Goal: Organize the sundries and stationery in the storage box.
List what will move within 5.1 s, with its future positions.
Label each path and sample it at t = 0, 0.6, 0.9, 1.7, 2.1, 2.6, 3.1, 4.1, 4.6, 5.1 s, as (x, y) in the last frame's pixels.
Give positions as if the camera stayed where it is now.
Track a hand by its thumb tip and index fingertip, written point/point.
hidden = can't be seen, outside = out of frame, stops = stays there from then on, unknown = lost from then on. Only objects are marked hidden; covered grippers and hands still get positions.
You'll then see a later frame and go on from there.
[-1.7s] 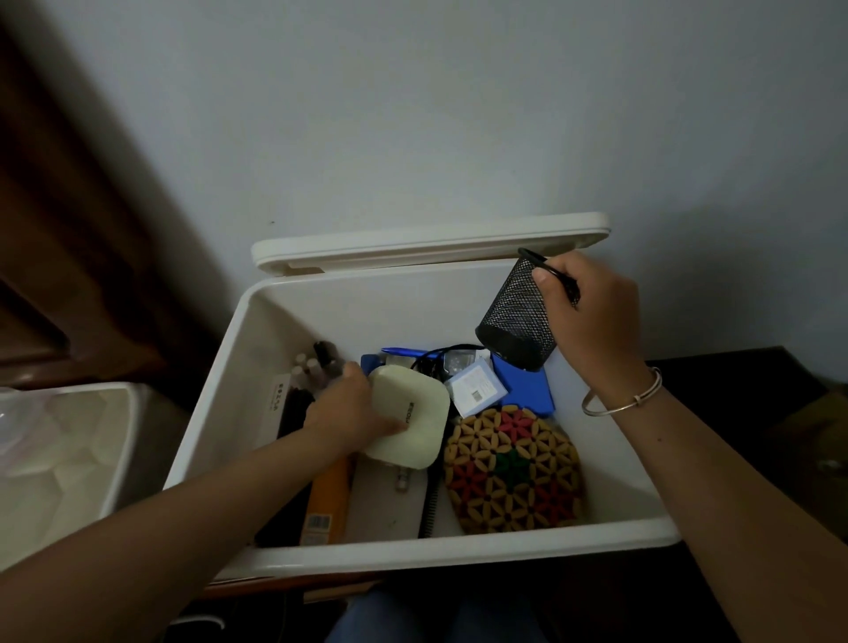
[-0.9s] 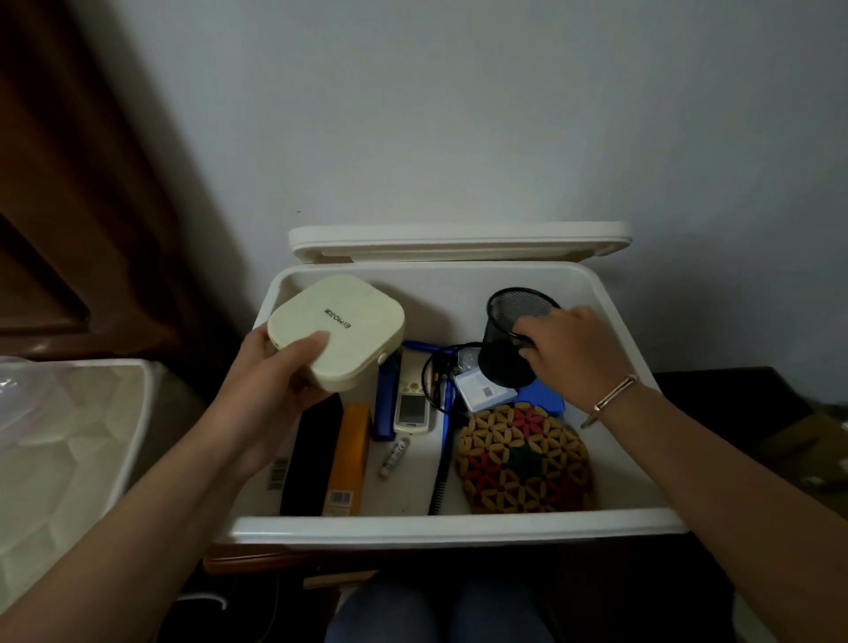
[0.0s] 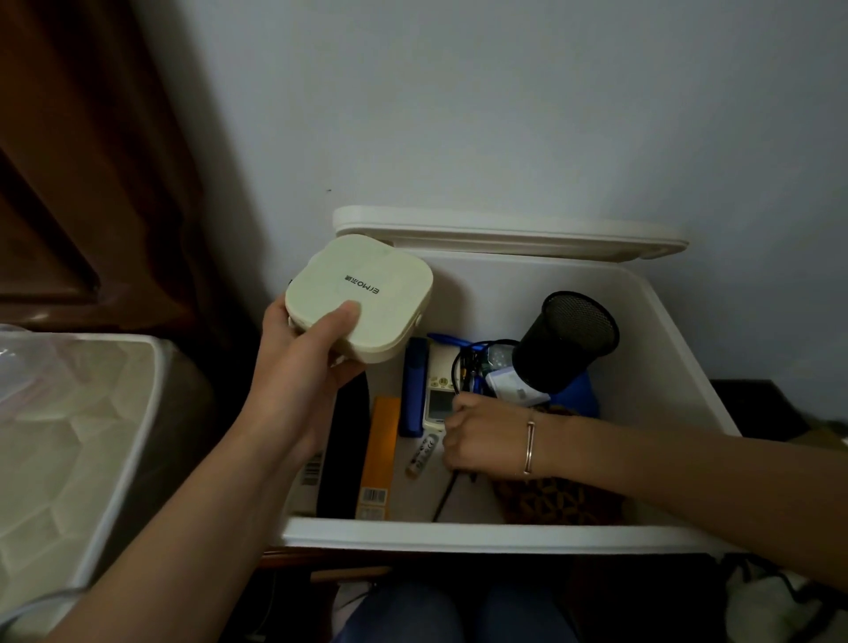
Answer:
cream square case: (359, 294) (332, 273) (336, 274) (336, 275) (332, 273) (404, 359) (446, 472) (450, 482) (452, 489) (435, 485)
black comb: (452, 480) (416, 349) (433, 346) stops
blue pen: (482, 420) (482, 420) (472, 446) (411, 468) (428, 447) (528, 298) (529, 301) (535, 298) (537, 297) (556, 282)
white battery: (423, 453) (423, 453) (423, 453) (417, 445) (414, 440) (500, 300) (486, 297) (486, 298) (489, 298) (503, 303)
left hand: (351, 304)/(326, 275) (325, 293)/(306, 262) (328, 293)/(309, 264) (328, 295)/(305, 263) (324, 291)/(304, 263) (377, 338)/(362, 322) (437, 463)/(425, 445) (429, 528)/(473, 432) (435, 527)/(496, 454) (444, 383)/(436, 366)
right hand: (476, 467)/(478, 471) (448, 379)/(443, 367) (475, 439)/(464, 435) (425, 456)/(407, 448) (430, 436)/(411, 424) (500, 295)/(491, 293) (493, 299)/(486, 294) (490, 302)/(490, 296) (491, 300)/(491, 295) (496, 297)/(504, 294)

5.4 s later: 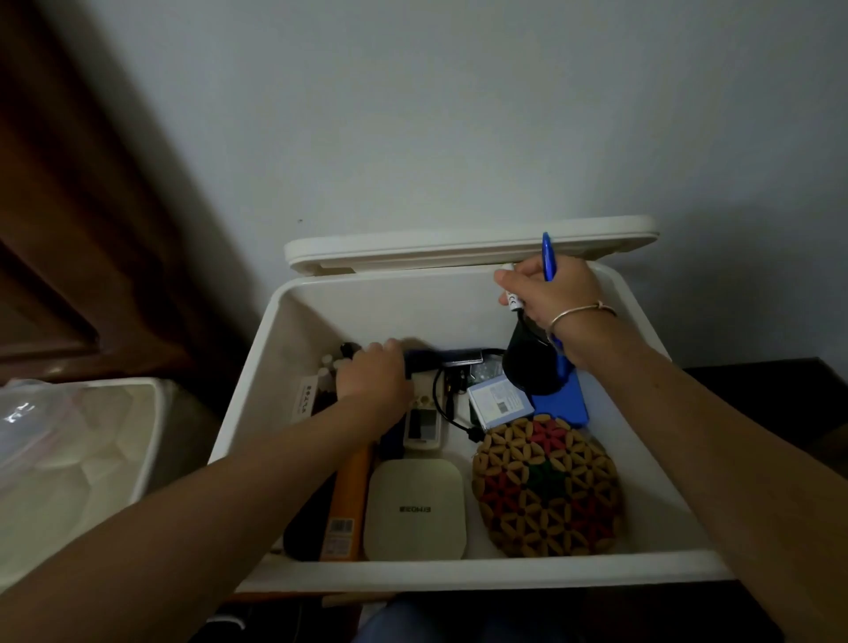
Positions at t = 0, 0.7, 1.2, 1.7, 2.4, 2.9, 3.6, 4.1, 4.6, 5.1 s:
black comb: (432, 359) (392, 331) (352, 302) (334, 357) (338, 355) (342, 355) (341, 358) (349, 363) (348, 350) (455, 375)
blue pen: (553, 298) (561, 295) (537, 300) (426, 361) (442, 350) (442, 346) (452, 344) (449, 337) (515, 300) (541, 293)
blue pen: (432, 353) (432, 353) (432, 353) (432, 353) (436, 354) (440, 357) (451, 353) (447, 341) (498, 287) (527, 287)
white battery: (511, 289) (522, 289) (499, 317) hidden hidden hidden (439, 413) (439, 413) (439, 413) hidden
left hand: (407, 373)/(393, 353) (428, 362)/(443, 331) (340, 293)/(332, 295) (314, 353)/(327, 349) (316, 355)/(326, 347) (319, 359)/(331, 350) (320, 360)/(332, 350) (338, 369)/(342, 354) (359, 357)/(360, 356) (494, 335)/(504, 354)
right hand: (495, 266)/(505, 280) (507, 261)/(515, 276) (476, 293)/(491, 304) (435, 382)/(441, 369) (456, 361)/(455, 353) (454, 360)/(451, 349) (449, 372)/(442, 366) (431, 355)/(445, 358) (499, 232)/(483, 257) (539, 244)/(530, 261)

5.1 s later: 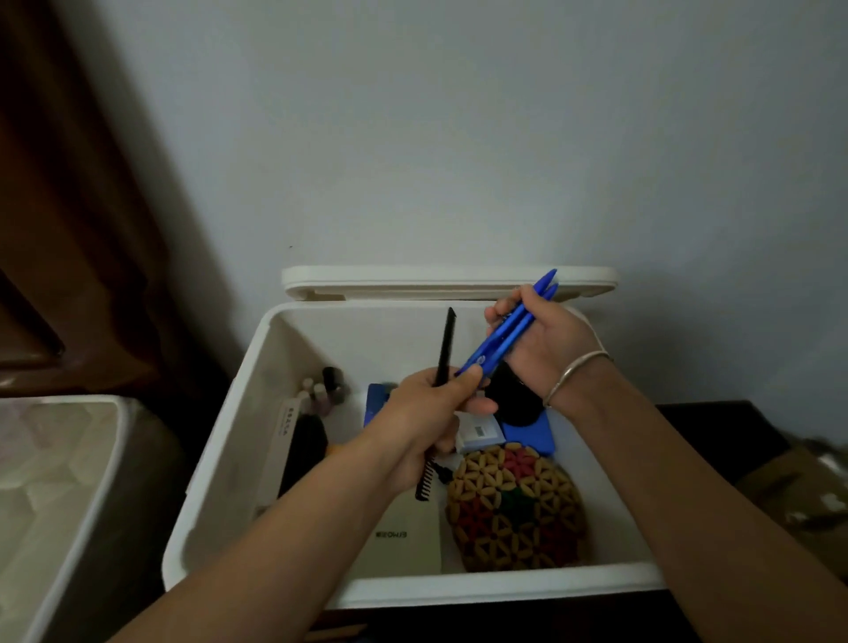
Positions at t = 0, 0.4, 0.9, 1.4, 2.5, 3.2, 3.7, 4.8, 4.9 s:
black mesh pen holder: (517, 394) (517, 394) (530, 376) (536, 366) (299, 346) (313, 356) (350, 369) (372, 386) (371, 387)
black comb: (437, 402) (446, 393) hidden hidden hidden (438, 459) stops
blue pen: (519, 329) (574, 310) (571, 335) (548, 336) (322, 312) (337, 323) (377, 339) (397, 374) (392, 376)
blue pen: (506, 322) (566, 301) (559, 325) (540, 329) (313, 312) (325, 323) (365, 339) (389, 370) (388, 371)
blue stapler: (375, 402) (375, 402) (375, 402) (375, 402) (368, 434) (393, 446) (398, 441) (405, 429) (426, 418)
white remote control: (401, 431) (401, 431) (401, 431) (401, 431) (399, 432) (417, 457) (423, 452) (428, 440) (448, 426)
left hand: (477, 364)/(486, 382) (454, 391)/(447, 415) (528, 414)/(489, 346) (566, 386)/(517, 324) (340, 344)/(255, 295) (351, 353)/(276, 302) (383, 370)/(321, 319) (393, 407)/(344, 355) (393, 411)/(340, 355)
right hand: (519, 285)/(511, 299) (569, 272)/(572, 295) (563, 299)/(573, 319) (537, 311)/(552, 321) (381, 455)/(358, 428) (403, 425)/(392, 427) (409, 439)/(389, 423) (428, 438)/(410, 395) (431, 420)/(417, 385)

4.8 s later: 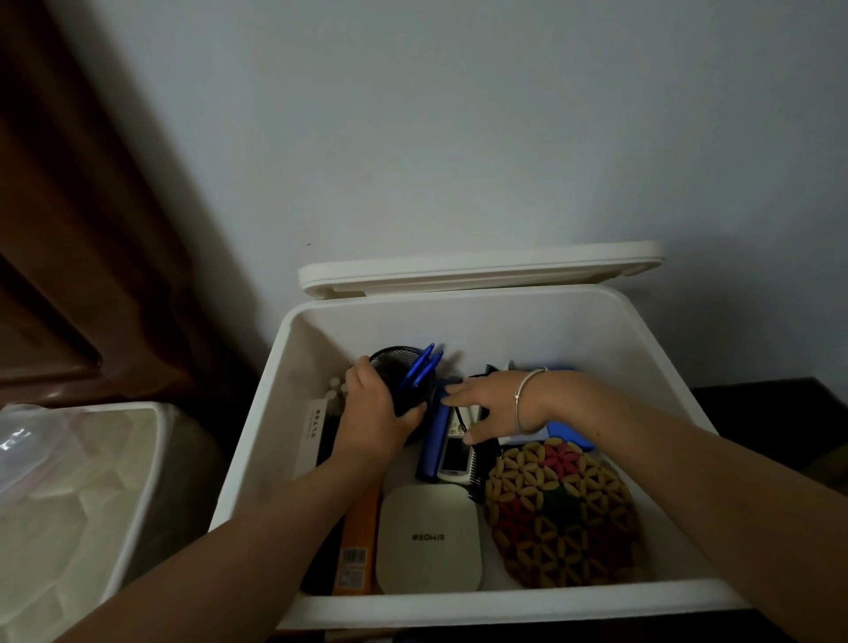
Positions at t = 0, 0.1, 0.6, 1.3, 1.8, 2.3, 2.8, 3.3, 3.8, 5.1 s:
black comb: (480, 464) (480, 464) (480, 464) (523, 441) (534, 420) (661, 546) stops
blue stapler: (435, 430) (460, 419) stops
white remote control: (460, 440) (484, 420) stops
blue power bank: (567, 427) (567, 427) (567, 427) (567, 427) (567, 427) (567, 427) (567, 427) (567, 427) (573, 407) (576, 399)
small white and blue box: (523, 435) (523, 435) (523, 435) (523, 435) (523, 435) (523, 435) (526, 415) hidden hidden hidden
black cable: (481, 396) (481, 396) (481, 396) (481, 396) (481, 396) (481, 396) (481, 396) (481, 396) (481, 396) (521, 361)
left hand: (422, 404)/(369, 353) (422, 409)/(365, 353) (461, 407)/(452, 415) (484, 449)/(475, 459) (466, 420)/(464, 425) (521, 461)/(502, 460) (534, 403)/(500, 374) (549, 393)/(540, 383) (574, 404)/(543, 395) (579, 384)/(556, 377)
right hand: (460, 436)/(439, 391) (463, 417)/(446, 381) (627, 352)/(633, 309) (626, 360)/(631, 312) (620, 361)/(628, 311) (619, 362)/(628, 311) (625, 361)/(630, 313) (624, 361)/(632, 308) stops

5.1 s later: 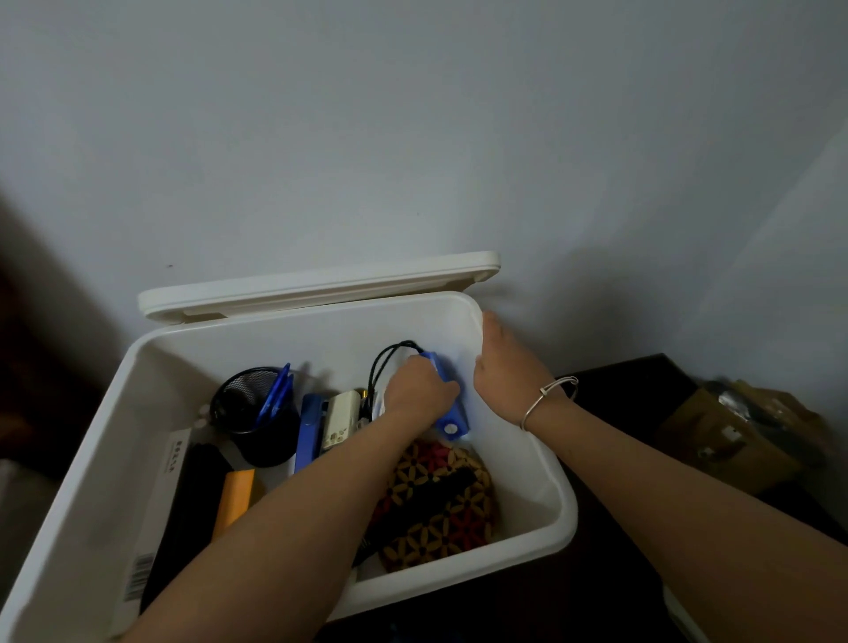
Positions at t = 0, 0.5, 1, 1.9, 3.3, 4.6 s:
black cable: (386, 367) (421, 372) (420, 355) (450, 379) (445, 395) (445, 395)
left hand: (448, 382)/(429, 378) (457, 397)/(446, 406) (420, 347)/(406, 355) (457, 366)/(467, 388) (415, 352)/(441, 389) (388, 437)/(391, 383)

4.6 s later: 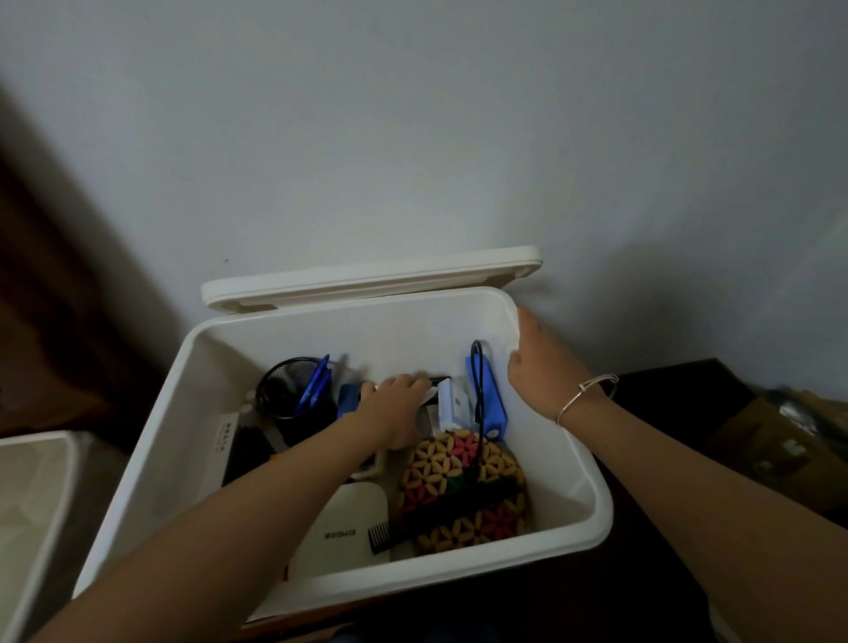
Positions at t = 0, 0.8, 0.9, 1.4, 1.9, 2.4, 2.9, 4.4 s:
white remote control: (371, 455) (371, 455) (371, 455) (371, 455) (371, 455) (371, 455) (371, 455) (376, 391)
silver sachet with white top: hidden (431, 370) (416, 355) (352, 366) (373, 349) (395, 308) (366, 364) (430, 315)
silver sachet with white top: hidden hidden hidden (366, 403) (375, 390) (363, 372) (367, 377) (425, 325)
left hand: (424, 430)/(428, 377) (419, 377)/(422, 365) (410, 371)/(406, 369) (363, 384)/(374, 369) (349, 351)/(377, 366) (357, 386)/(369, 362) (355, 355)/(371, 356) (380, 419)/(364, 397)
right hand: (507, 346)/(512, 304) (507, 347)/(511, 310) (507, 345)/(510, 311) (365, 339)/(366, 344) (380, 334)/(378, 338) (412, 301)/(405, 297) (368, 349)/(372, 343) (443, 303)/(436, 312)

